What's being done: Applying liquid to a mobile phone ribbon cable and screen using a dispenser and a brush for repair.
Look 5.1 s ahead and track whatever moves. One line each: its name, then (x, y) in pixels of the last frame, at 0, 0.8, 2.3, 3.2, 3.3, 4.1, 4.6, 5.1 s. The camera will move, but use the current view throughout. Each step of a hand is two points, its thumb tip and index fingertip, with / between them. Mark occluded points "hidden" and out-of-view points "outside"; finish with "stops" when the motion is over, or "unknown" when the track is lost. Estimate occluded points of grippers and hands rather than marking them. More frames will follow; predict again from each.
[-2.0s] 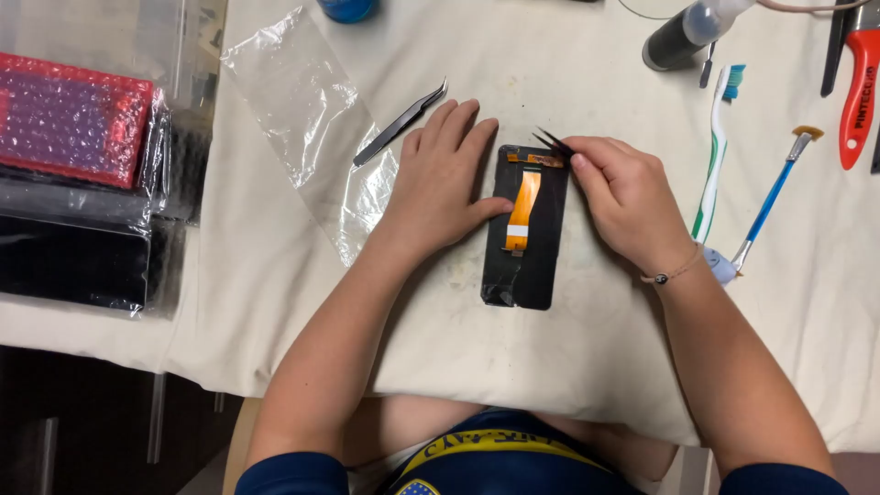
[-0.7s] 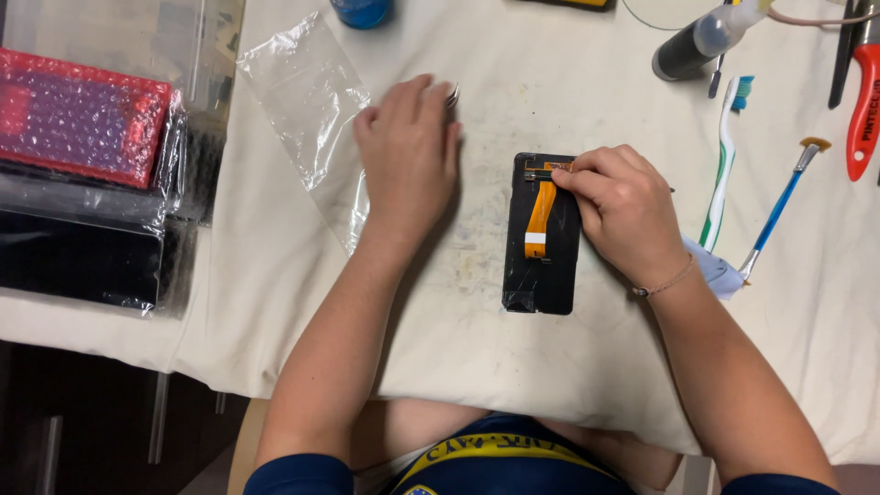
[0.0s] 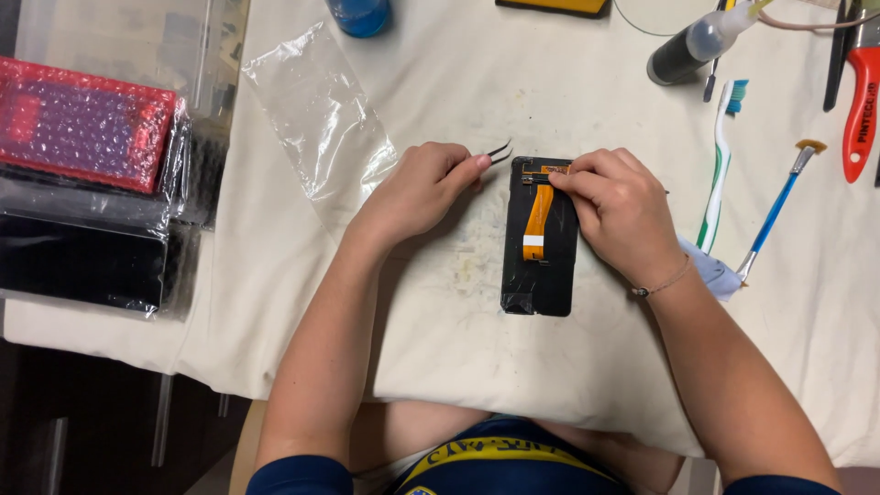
curved black tweezers: (487, 157) (495, 174) (503, 179) stops
long straight black tweezers: (564, 179) (559, 179) (653, 162) (639, 179) (634, 170) (613, 177) stops
left hand: (483, 156)/(476, 189) (486, 167)/(469, 204) (493, 180)/(473, 192) stops
right hand: (567, 180)/(557, 184) (566, 179)/(557, 182) (659, 140)/(647, 120) (571, 169)/(573, 152) (569, 171)/(577, 154) (548, 181)/(557, 176) stops

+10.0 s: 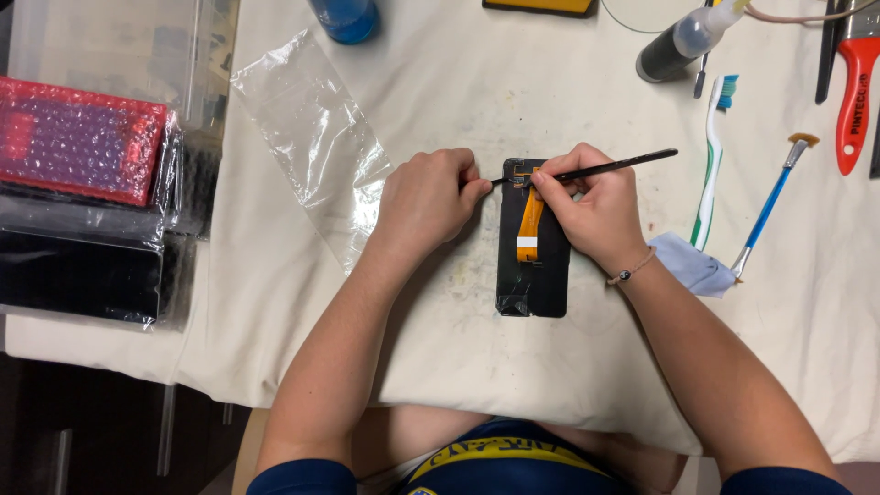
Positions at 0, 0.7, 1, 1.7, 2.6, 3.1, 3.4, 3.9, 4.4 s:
curved black tweezers: (496, 182) (496, 181) (496, 182) (517, 181) stops
long straight black tweezers: (602, 168) (661, 156) (650, 161) (627, 158) (633, 157) (632, 157) (634, 158) (633, 158) (643, 152)
left hand: (482, 182)/(467, 196) (482, 181)/(467, 195) (483, 183)/(467, 195) (502, 183)/(488, 194) stops
right hand: (541, 173)/(547, 174) (599, 152)/(608, 158) (584, 162)/(594, 165) (558, 160)/(569, 161) (563, 158)/(572, 162) (561, 159)/(572, 163) (564, 158)/(573, 163) (564, 159)/(573, 163) (570, 155)/(580, 160)

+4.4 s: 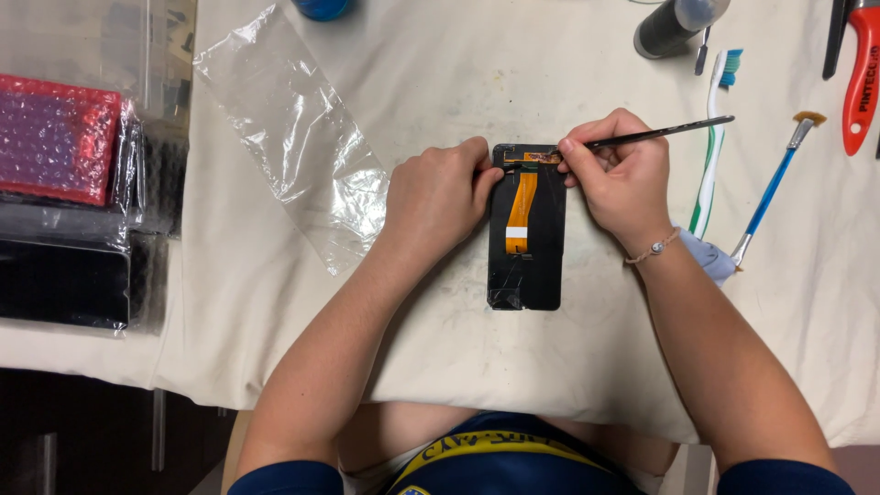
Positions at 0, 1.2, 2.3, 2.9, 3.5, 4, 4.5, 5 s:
long straight black tweezers: (641, 135) (655, 145) (653, 153) hidden (712, 137) (741, 150) (750, 174) (744, 182)
right hand: (563, 139)/(574, 145) (573, 140)/(582, 145) (565, 145)/(576, 150) (588, 135)/(596, 140) (578, 145)/(589, 146) stops

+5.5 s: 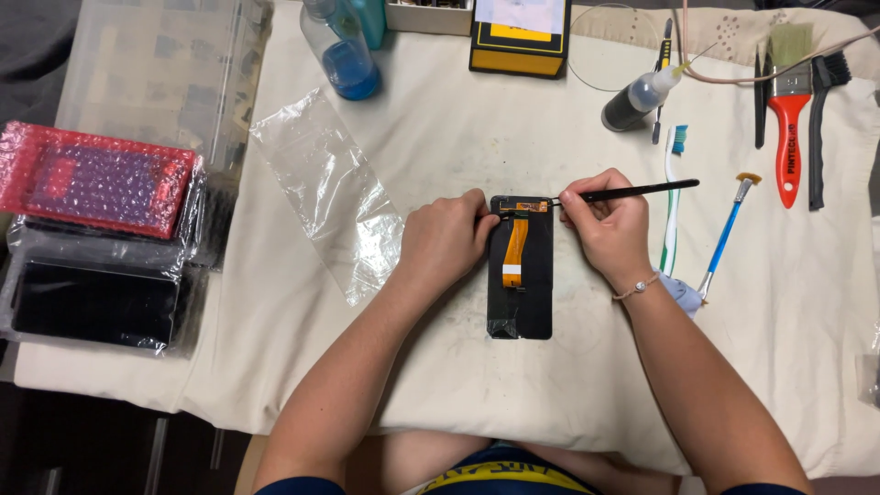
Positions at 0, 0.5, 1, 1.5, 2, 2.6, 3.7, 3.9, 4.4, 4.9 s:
curved black tweezers: (503, 216) (443, 169) (422, 164) (401, 170) stops
long straight black tweezers: (623, 191) (641, 229) (604, 207) stops
blue double-ended brush: (725, 237) (725, 237) (717, 229) (732, 197) (569, 205) (414, 214) (401, 210) (399, 211) (413, 215) (476, 215)
light blue cleaning cloth: (682, 294) (682, 294) (682, 294) (624, 230) (575, 217) (641, 207) (650, 212) stops
needle-tip dispenser bottle: (638, 99) (638, 99) (638, 99) (638, 99) (638, 99) (638, 99) (638, 99) (642, 96) (593, 111) (616, 136)
left hand: (491, 219)/(477, 224) (437, 182)/(436, 171) (412, 176)/(418, 159) (520, 229)/(524, 208) (520, 234)/(523, 218) (388, 174)/(396, 175) (404, 181)/(412, 224) (388, 184)/(416, 204) (422, 177)/(447, 180) (482, 210)/(495, 199)
right hand: (565, 193)/(573, 193) (614, 209)/(637, 224) (736, 210)/(754, 189) (782, 182)/(832, 163) (626, 202)/(675, 168) (684, 223)/(676, 195) (588, 107)/(706, 82) (617, 106)/(651, 94) (569, 113)/(584, 78) (627, 122)/(585, 109)

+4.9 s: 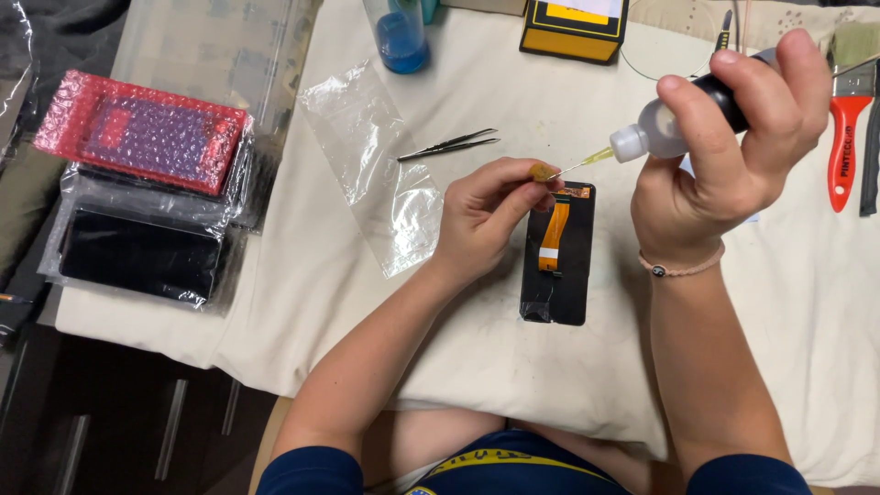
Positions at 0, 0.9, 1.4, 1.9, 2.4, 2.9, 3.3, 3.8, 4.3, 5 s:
blue double-ended brush: (540, 186) (555, 194) (554, 193) (547, 188) (535, 158) (577, 220) (645, 169) (609, 173) (632, 166) (651, 179)
needle-tip dispenser bottle: (694, 113) (718, 117) (716, 116) (681, 101) (644, 103) (641, 111) stops
left hand: (537, 186)/(551, 175) (551, 198)/(564, 187) (551, 195)/(561, 186) (543, 192)/(554, 183) (537, 179)/(539, 159) (578, 234)/(547, 139) (558, 232)/(533, 150) stops
right hand: (708, 97)/(667, 82) (719, 92)/(683, 86) (732, 93)/(679, 84) (670, 84)/(663, 67) (609, 122)/(670, 73) (581, 197)/(577, 181) (601, 174)/(585, 186) (574, 177)/(562, 193) (598, 170)/(586, 189) (617, 185)/(608, 203)

